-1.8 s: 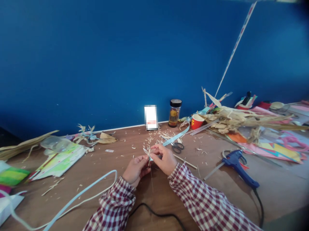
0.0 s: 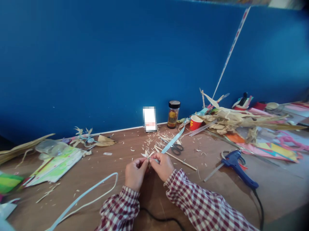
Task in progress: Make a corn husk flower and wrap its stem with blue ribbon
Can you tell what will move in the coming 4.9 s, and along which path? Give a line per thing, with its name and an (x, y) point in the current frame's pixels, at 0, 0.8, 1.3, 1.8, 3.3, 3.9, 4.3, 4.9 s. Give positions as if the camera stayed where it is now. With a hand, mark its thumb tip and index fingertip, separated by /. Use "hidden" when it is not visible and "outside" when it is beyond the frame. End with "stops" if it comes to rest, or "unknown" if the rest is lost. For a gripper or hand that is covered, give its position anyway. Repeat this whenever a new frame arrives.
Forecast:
small corn husk flower: (147, 156) (147, 156) (151, 149) (151, 149) (143, 147) (143, 148) (143, 150) (142, 152)
left hand: (149, 159)/(149, 159) (147, 160)/(147, 158) (150, 159)/(153, 151) (152, 159)/(157, 158) (144, 152)/(146, 149) (144, 154)/(146, 151) (144, 154)/(146, 154) (145, 160)/(143, 155)
right hand: (151, 159)/(150, 161) (150, 159)/(148, 161) (153, 153)/(150, 155) (152, 153)/(150, 154) (145, 152)/(141, 154) (148, 153)/(145, 159) (149, 150)/(147, 155) (149, 152)/(147, 156)

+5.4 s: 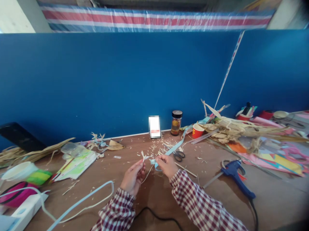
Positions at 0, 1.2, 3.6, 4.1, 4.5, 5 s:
small corn husk flower: (144, 158) (137, 157) (148, 159) stops
blue hot glue gun: (235, 174) (235, 174) (245, 161) (180, 164) (168, 168) (166, 168)
left hand: (144, 164)/(144, 160) (136, 164)/(138, 161) (148, 168)/(149, 162) (147, 168)/(147, 162) (147, 167)/(147, 164) (148, 165)/(147, 165)
right hand: (156, 158)/(155, 162) (166, 159)/(164, 157) (248, 168)/(247, 163) (184, 169)/(177, 170) (169, 168)/(163, 173) (167, 168)/(163, 176)

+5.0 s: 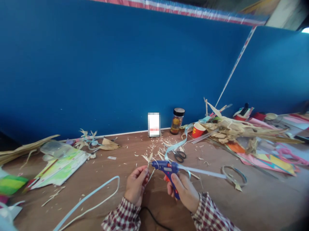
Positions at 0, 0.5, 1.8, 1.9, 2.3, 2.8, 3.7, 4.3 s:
blue hot glue gun: (170, 172) (170, 172) (171, 172) (170, 172) (170, 173) (170, 172) (171, 172) (188, 172)
right hand: (172, 173)/(166, 180) (171, 174)/(167, 183) (171, 175)/(169, 186) (171, 175)/(169, 186) (170, 175)/(168, 186) (170, 174)/(167, 185) (172, 174)/(169, 185) (191, 180)/(188, 171)

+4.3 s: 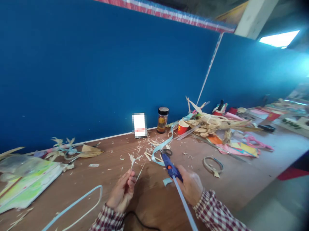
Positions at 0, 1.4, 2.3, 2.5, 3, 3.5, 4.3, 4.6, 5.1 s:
small corn husk flower: (132, 160) (137, 161) (135, 161) (136, 161) (136, 161) (135, 161) (135, 163) (135, 164) (139, 166)
blue hot glue gun: (171, 169) (219, 169) stops
left hand: (129, 175)/(131, 171) (134, 173)/(134, 165) (133, 173)/(133, 163) (133, 173)/(133, 164) (133, 173)/(132, 164) (133, 173)/(133, 164) (135, 172)/(133, 166) (136, 172)/(133, 164) (134, 168)/(137, 168)
right hand: (175, 176)/(173, 167) (152, 170)/(151, 172) (138, 165)/(136, 166) (138, 165)/(135, 165) (138, 165)/(136, 166) (138, 165)/(136, 166) (137, 168)/(136, 168) (138, 164)/(140, 162) (142, 161)/(142, 164)

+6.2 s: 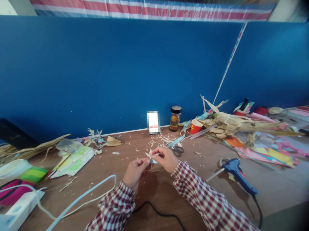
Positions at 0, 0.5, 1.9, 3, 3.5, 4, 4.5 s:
small corn husk flower: (150, 157) (151, 156) (154, 155) (156, 153) stops
left hand: (151, 160)/(152, 161) (151, 158)/(152, 160) (153, 159)/(154, 158) (156, 159)/(154, 148) (157, 158)/(157, 157) stops
right hand: (152, 156)/(152, 155) (152, 155)/(152, 155) (155, 158)/(153, 160) (158, 152)/(159, 151) (158, 153)/(159, 154) (157, 157)/(160, 148) (158, 157)/(163, 149)

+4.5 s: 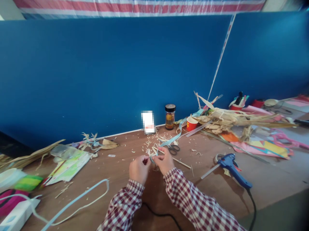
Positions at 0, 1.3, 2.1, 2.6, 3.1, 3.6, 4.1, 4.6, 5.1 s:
right hand: (152, 157)/(158, 149) (155, 155)/(158, 150) (153, 156)/(152, 158) (154, 157)/(153, 158) (154, 157)/(154, 159) (151, 158)/(150, 160) (157, 154)/(157, 152) (151, 160)/(155, 156) (152, 159)/(157, 154)

